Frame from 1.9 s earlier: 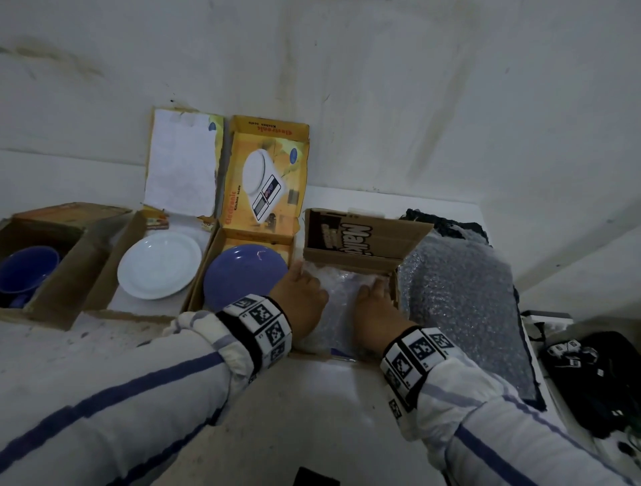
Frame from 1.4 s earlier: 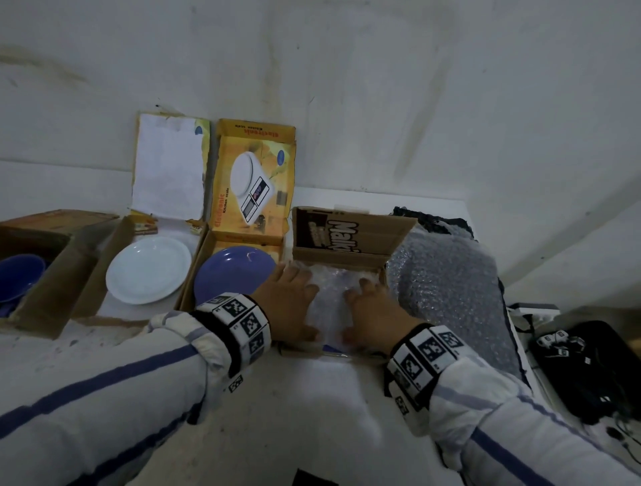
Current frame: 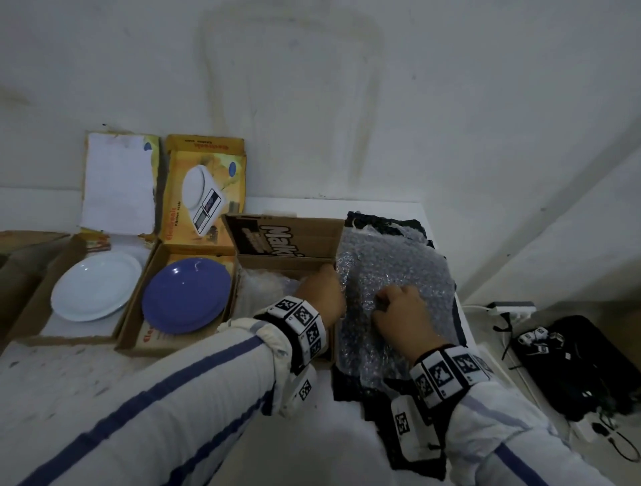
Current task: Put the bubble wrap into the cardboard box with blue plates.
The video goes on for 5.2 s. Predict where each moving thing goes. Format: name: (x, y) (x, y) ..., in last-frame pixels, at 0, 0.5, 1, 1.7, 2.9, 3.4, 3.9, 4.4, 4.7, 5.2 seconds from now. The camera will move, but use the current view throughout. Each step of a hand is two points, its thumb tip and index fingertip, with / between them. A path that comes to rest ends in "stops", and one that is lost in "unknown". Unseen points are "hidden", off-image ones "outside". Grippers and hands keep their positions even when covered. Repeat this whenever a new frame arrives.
clear bubble wrap sheet: (391, 296) (392, 294) (374, 296) (269, 314) (234, 329) (254, 324) (268, 327) (283, 324) (284, 317) (281, 313)
left hand: (335, 292)/(330, 280) (342, 282)/(337, 274) (353, 269)/(350, 282) (234, 266)/(268, 255) (231, 282)/(249, 278) (234, 278)/(244, 303) (230, 271)/(218, 263) (261, 298)/(259, 274) (252, 279)/(250, 273) (258, 319)/(270, 278)
right hand: (377, 310)/(379, 295) (373, 303)/(374, 293) (368, 284)/(375, 290) (319, 311)/(328, 304) (282, 258)/(288, 250) (303, 289)/(303, 286) (301, 282)/(312, 256) (302, 293)/(299, 285) (300, 286)/(308, 285) (306, 269)/(306, 257)

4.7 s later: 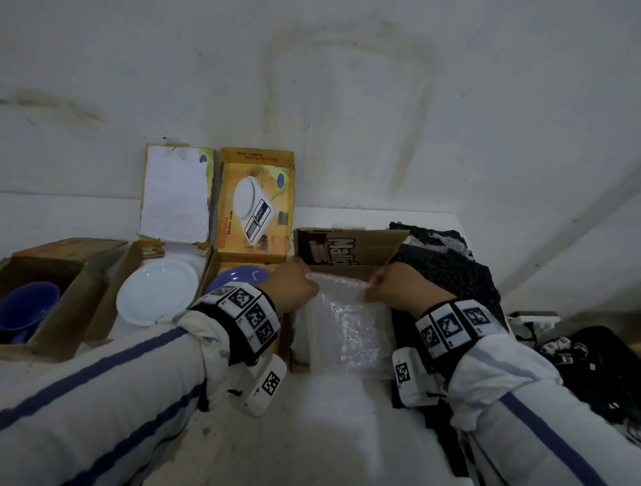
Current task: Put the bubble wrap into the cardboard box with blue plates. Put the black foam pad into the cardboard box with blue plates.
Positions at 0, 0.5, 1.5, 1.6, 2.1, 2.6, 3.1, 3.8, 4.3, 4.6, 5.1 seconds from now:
clear bubble wrap sheet: (349, 326) (340, 321) (330, 321) (328, 321) (336, 322) (339, 321) (336, 320) (341, 324) hidden hidden hidden
brown cardboard box with printed inner lid: (343, 299) (343, 299) (343, 299) (343, 299) (343, 299) (343, 299) (343, 299) (340, 315) (338, 321) stops
left hand: (313, 288)/(310, 282) (316, 327)/(324, 287) (307, 330)/(323, 289) (301, 337)/(317, 289) (304, 335)/(314, 292) (301, 337)/(315, 290) (303, 337)/(314, 291) (308, 337)/(312, 307) (281, 334)/(284, 332) (308, 368)/(314, 327) (306, 371)/(306, 341)
right hand: (360, 296)/(369, 294) (363, 279)/(361, 267) (356, 347)/(337, 290) (355, 345)/(337, 291) (355, 337)/(340, 286) (371, 340)/(351, 290) (372, 348)/(354, 307) (367, 281)/(361, 275) (364, 347)/(358, 332) (364, 370)/(351, 357) (362, 399)/(362, 387)

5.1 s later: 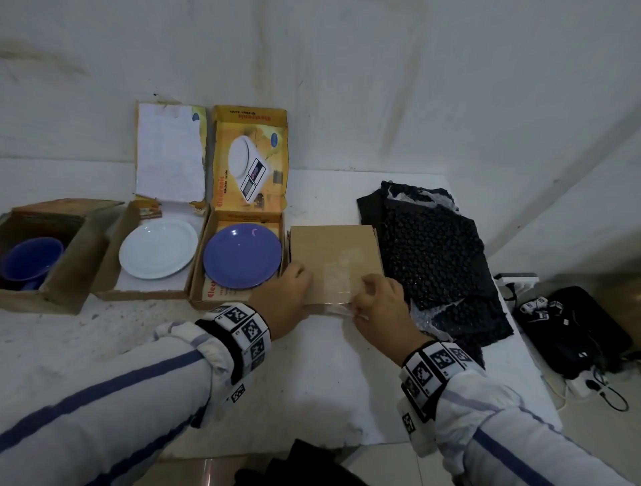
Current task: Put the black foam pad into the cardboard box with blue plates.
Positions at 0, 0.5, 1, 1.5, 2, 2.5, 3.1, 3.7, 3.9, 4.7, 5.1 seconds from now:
brown cardboard box with printed inner lid: (335, 269) (334, 253) (324, 227) (322, 218) (323, 217) (325, 220) (332, 251) stops
black foam pad: (436, 257) (436, 257) (436, 257) (436, 257) (436, 257) (436, 257) (436, 257) (437, 245) (437, 233) (373, 202) (246, 216)
left hand: (305, 312)/(304, 286) (309, 267)/(313, 252) (307, 215)/(321, 207) (308, 198)/(317, 193) (307, 195)/(316, 190) (307, 198)/(316, 190) (295, 274)/(309, 264) (380, 251)/(386, 249) (409, 250)/(406, 241) (352, 215)/(344, 206) (252, 225)/(257, 213)
right hand: (357, 335)/(357, 324) (353, 277)/(353, 281) (340, 235)/(340, 217) (340, 228)/(339, 235) (326, 200)/(342, 183) (334, 224)/(337, 200) (342, 269)/(335, 262) (412, 264)/(418, 243) (408, 260)/(410, 242) (369, 210)/(371, 200) (258, 233)/(244, 199)

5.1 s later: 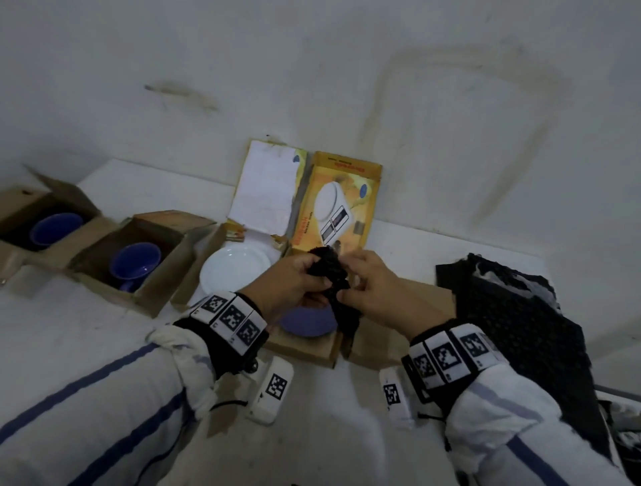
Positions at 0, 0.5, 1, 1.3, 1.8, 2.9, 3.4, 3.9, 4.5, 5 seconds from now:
black foam pad: (334, 281) (308, 329) (294, 340) (296, 341) hidden hidden (317, 348) stops
black foam pad: (521, 346) (521, 346) (521, 346) (521, 346) (521, 346) (495, 321) (320, 298) (270, 339) (268, 332) (278, 332)
left hand: (331, 282)/(339, 271) (289, 316)/(297, 299) (286, 327)/(284, 335) (282, 329)/(280, 336) (418, 316)/(426, 315) (462, 303)/(465, 297) (310, 290)/(311, 276) (267, 327)/(267, 313) (269, 315)/(270, 313) (305, 310)/(304, 312)
right hand: (335, 293)/(329, 253) (320, 319)/(314, 316) (310, 345)/(306, 340) (316, 351)/(318, 352) (461, 310)/(451, 303) (472, 329)/(464, 307) (320, 301)/(311, 250) (278, 327)/(265, 314) (284, 334)/(283, 337) (314, 325)/(306, 325)

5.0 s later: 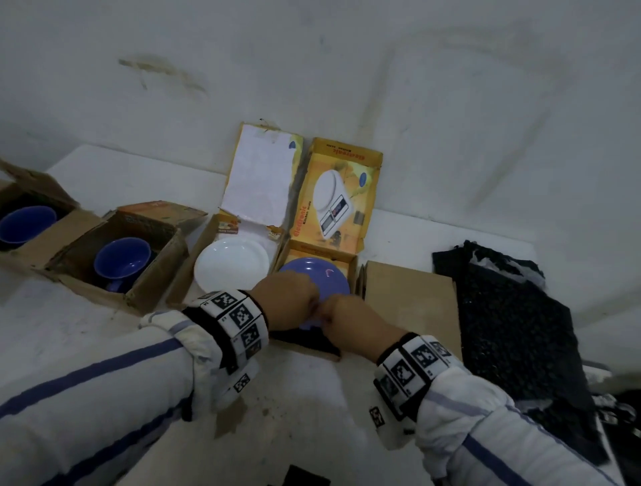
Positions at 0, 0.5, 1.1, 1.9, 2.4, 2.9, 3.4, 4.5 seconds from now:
black foam pad: (519, 336) (514, 321) (506, 297) (345, 253) (333, 262) (330, 259) (341, 260) (351, 257)
left hand: (311, 304)/(309, 306) (477, 319)/(479, 326) (519, 315)/(501, 268) (319, 280)/(325, 266) (293, 328)/(305, 306) (298, 323)/(301, 311) (322, 298)/(320, 296) (499, 300)/(487, 294)
right hand: (321, 319)/(311, 319) (497, 327)/(502, 309) (509, 290)/(508, 295) (360, 247)/(352, 244) (333, 254)/(338, 248) (336, 264)/(343, 266) (365, 257)/(353, 253) (496, 319)/(500, 283)

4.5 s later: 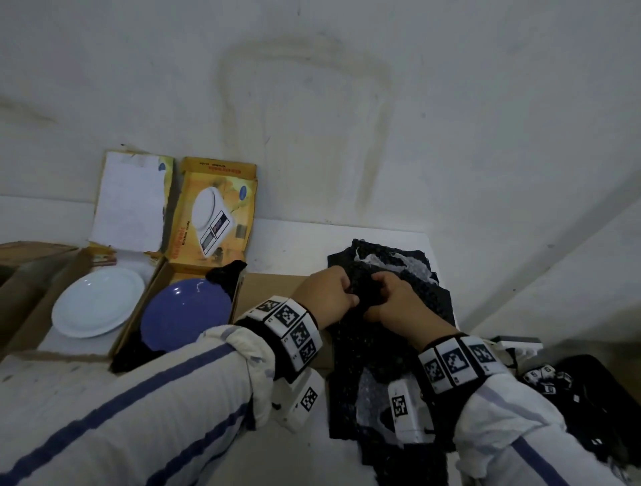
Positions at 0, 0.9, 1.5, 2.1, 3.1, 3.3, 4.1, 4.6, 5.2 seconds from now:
black foam pad: (369, 296) (157, 283) (171, 275) (175, 272) stops
black foam pad: hidden (400, 309) (400, 309) (400, 309) (382, 317) (378, 300) (201, 285) (203, 295) (201, 271)
left hand: (357, 294)/(348, 289) (147, 289)/(142, 276) (135, 304)/(141, 291) (142, 301)/(147, 291) (365, 320)/(360, 306) (375, 302)/(361, 280) (180, 280)/(187, 274) (161, 293)/(165, 283) (154, 331)/(171, 303)
right hand: (363, 313)/(371, 276) (139, 273)/(142, 278) (166, 272)/(170, 270) (186, 265)/(179, 267) (399, 312)/(390, 302) (393, 285)/(389, 266) (193, 295)/(182, 274) (182, 301)/(192, 288) (193, 267)/(193, 263)

